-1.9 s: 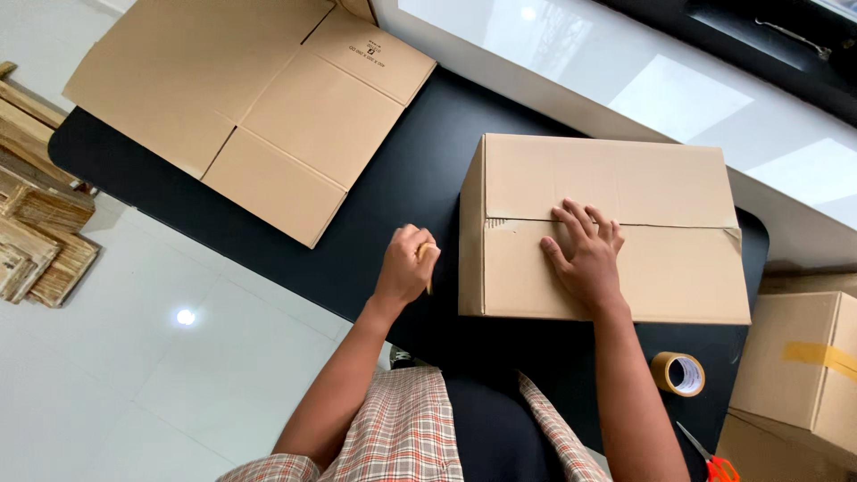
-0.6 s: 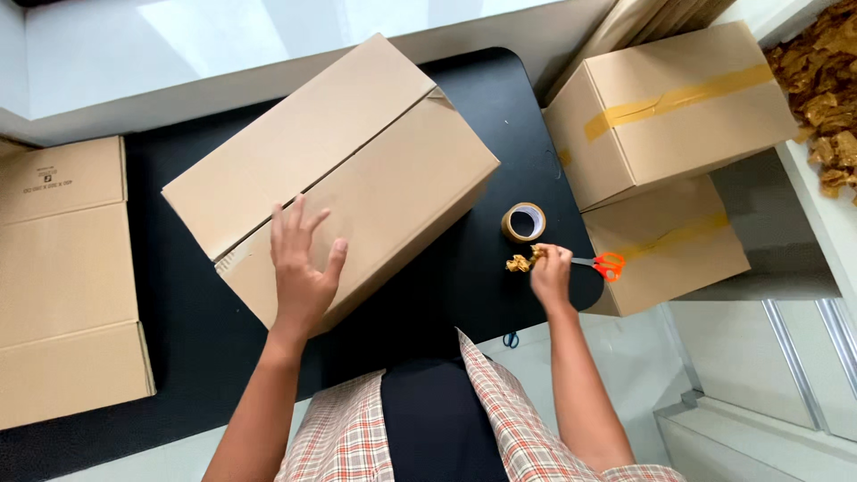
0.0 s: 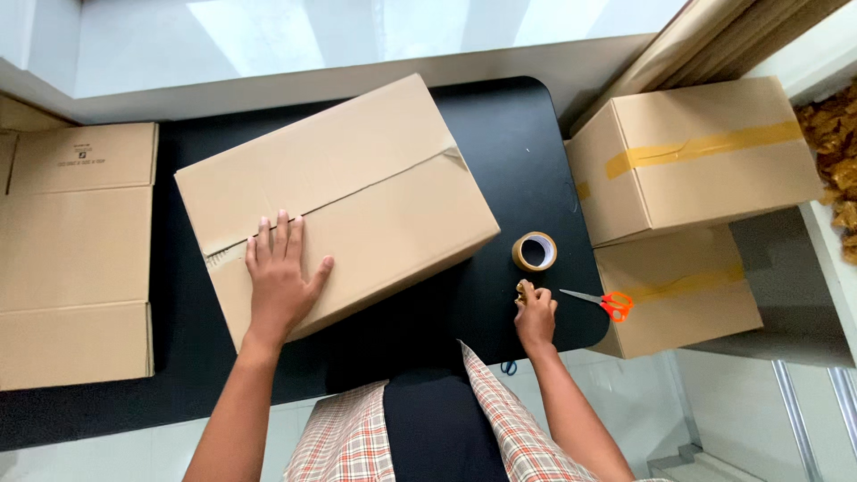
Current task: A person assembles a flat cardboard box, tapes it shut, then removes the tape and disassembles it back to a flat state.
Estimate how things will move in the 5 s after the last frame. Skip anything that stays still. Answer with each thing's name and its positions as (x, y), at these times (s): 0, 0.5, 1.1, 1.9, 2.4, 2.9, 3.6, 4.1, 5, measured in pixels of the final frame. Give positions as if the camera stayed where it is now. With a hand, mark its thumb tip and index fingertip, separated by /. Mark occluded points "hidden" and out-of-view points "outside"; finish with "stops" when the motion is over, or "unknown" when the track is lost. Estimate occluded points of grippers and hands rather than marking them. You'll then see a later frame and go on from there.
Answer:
cardboard box with torn flap corners: (335, 214) (326, 223) (331, 226) (314, 274) (332, 273) (335, 261) (327, 240) (337, 249) (340, 262)
crumpled wad of brown tape: (522, 288) (536, 248) (534, 250) (502, 280) stops
left hand: (331, 258)/(300, 220) (290, 259)/(281, 235) (324, 249)/(302, 221) (310, 374)/(305, 396) (327, 427)/(312, 441) (317, 432)/(315, 413) (152, 327)/(136, 335) (59, 320)/(40, 355) (170, 365)/(158, 346)
right hand: (518, 301)/(524, 282) (533, 250)/(542, 247) (542, 250)/(543, 249) (435, 202)/(448, 180) (416, 98)/(389, 95) (398, 127)/(403, 85) (454, 177)/(483, 186) (512, 156)/(527, 172) (152, 169)/(121, 175)

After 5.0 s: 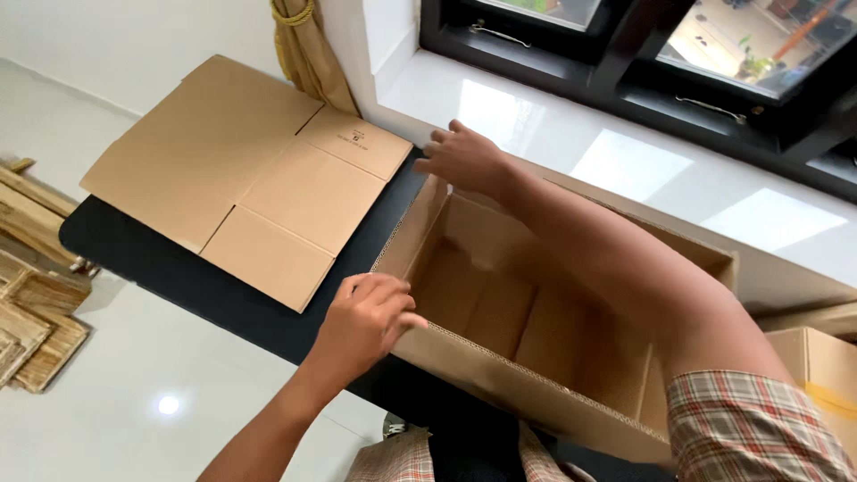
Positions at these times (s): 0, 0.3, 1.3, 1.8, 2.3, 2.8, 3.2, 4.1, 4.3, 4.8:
cardboard box with torn flap corners: (536, 315) (544, 314) (564, 237) (534, 266) (555, 264) (622, 231) (619, 248) (609, 255) (598, 254) (607, 288)
left hand: (421, 315)/(411, 296) (394, 271)/(391, 260) (460, 298)/(520, 294) (525, 150)/(515, 121) (536, 113)/(515, 81) (527, 266)/(515, 241) (500, 319)/(502, 318) (398, 203)/(410, 207) (426, 207)/(420, 208) (598, 278)/(561, 269)
right hand: (445, 175)/(425, 169) (451, 172)/(450, 171) (707, 342)/(686, 305) (618, 178)/(637, 148) (667, 150)/(700, 131) (666, 322)/(738, 305) (709, 431)/(705, 383) (849, 274)/(848, 289) outside/(850, 293) (743, 340)/(714, 322)

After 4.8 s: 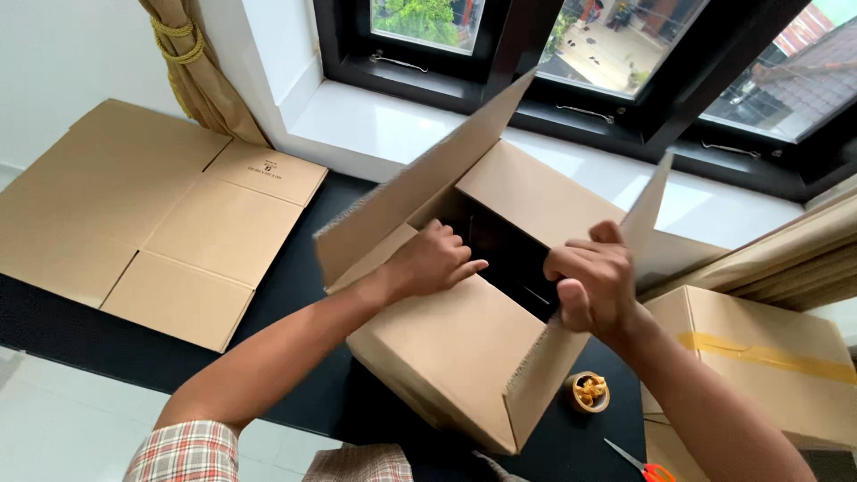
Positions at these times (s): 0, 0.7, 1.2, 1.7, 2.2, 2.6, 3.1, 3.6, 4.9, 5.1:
cardboard box with torn flap corners: (482, 274) (456, 268) (466, 257) (434, 236) (443, 246) (454, 248) (396, 250) (390, 234) (351, 334) (316, 320)
left hand: (484, 268)/(454, 266) (293, 187)/(314, 189) (292, 208)/(320, 159) (233, 156)/(230, 101) (215, 182)/(194, 141) (321, 313)/(304, 278) (160, 271)/(143, 259) (249, 285)/(227, 253) (176, 481)/outside (106, 456)/(120, 461)
right hand: (563, 294)/(558, 286) (560, 354)/(559, 351) (541, 288)/(531, 280) (636, 223)/(640, 152) (693, 250)/(693, 205) (666, 203)/(619, 187) (629, 188)/(641, 155) (568, 197)/(601, 150) (516, 276)/(514, 300) (491, 271)/(491, 289)

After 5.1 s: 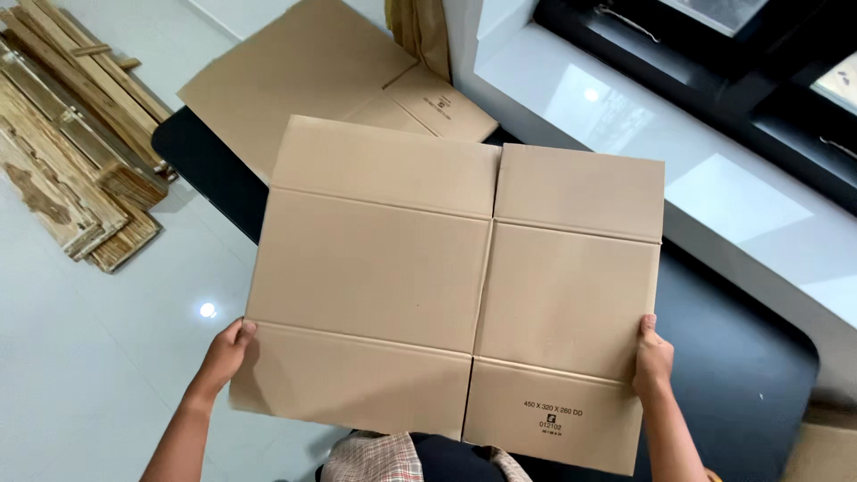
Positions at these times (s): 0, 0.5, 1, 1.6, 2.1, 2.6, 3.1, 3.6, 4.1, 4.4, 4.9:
cardboard box with torn flap corners: (453, 288) (362, 162) (353, 143) (324, 123) (340, 136) stops
cardboard box: (828, 455) (828, 455) (828, 455) (828, 455) (828, 455) (828, 455) (828, 455) (828, 455) outside outside outside
left hand: (256, 324)/(262, 329) (142, 123)/(130, 108) (314, 202)/(284, 209) (313, 241)/(318, 247) (371, 291)/(353, 324) (471, 439)/(447, 442) outside outside outside outside outside
right hand: (648, 311)/(634, 328) (533, 227)/(524, 249) (426, 217)/(460, 205) (462, 297)/(462, 297) (497, 423)/(487, 419) outside outside outside outside outside outside

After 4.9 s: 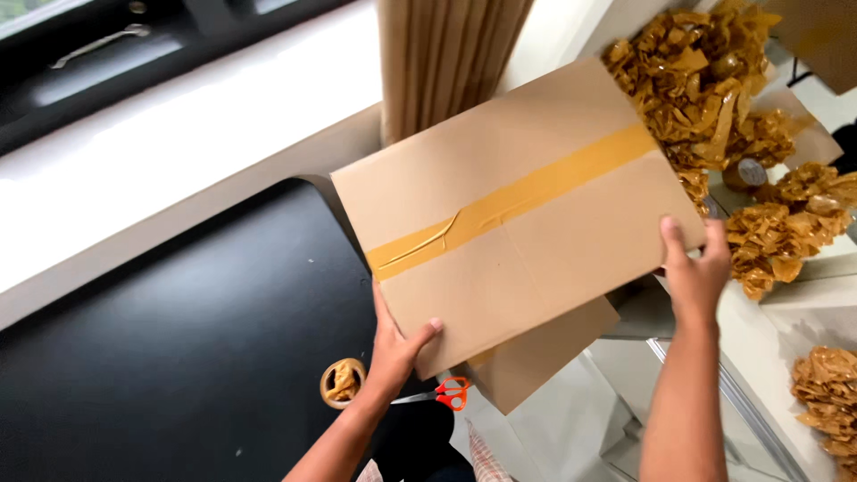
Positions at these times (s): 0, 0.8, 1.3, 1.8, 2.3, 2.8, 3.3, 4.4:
cardboard box: (516, 214) outside outside outside outside outside outside outside
strip of brown packing tape: (509, 201) (509, 201) (509, 201) outside outside outside outside outside
left hand: (435, 320)/(387, 269) outside outside outside outside outside outside outside
right hand: (666, 221)/(681, 222) outside outside outside outside outside outside outside

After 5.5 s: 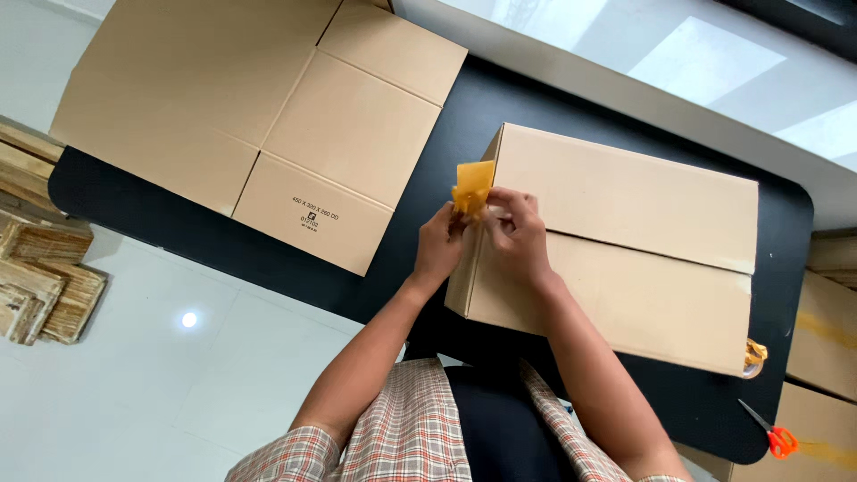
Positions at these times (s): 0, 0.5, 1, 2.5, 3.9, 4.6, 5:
cardboard box: (605, 248) (614, 251) (636, 251) (626, 251) (647, 217) (660, 200) (650, 198)
strip of brown packing tape: (471, 189) (435, 252) (604, 323) (721, 347) hidden hidden hidden
left hand: (460, 220)/(465, 209) (398, 255)/(408, 240) (562, 352)/(598, 327) (693, 392)/(702, 376) (578, 182)/(541, 181) (640, 241)/(538, 225) (669, 207)/(611, 219)
right hand: (484, 207)/(493, 186) (509, 208)/(495, 192) (599, 319)/(603, 297) (733, 354)/(736, 349) (803, 257)/(804, 242) (852, 251)/outside (730, 150)/(778, 104)

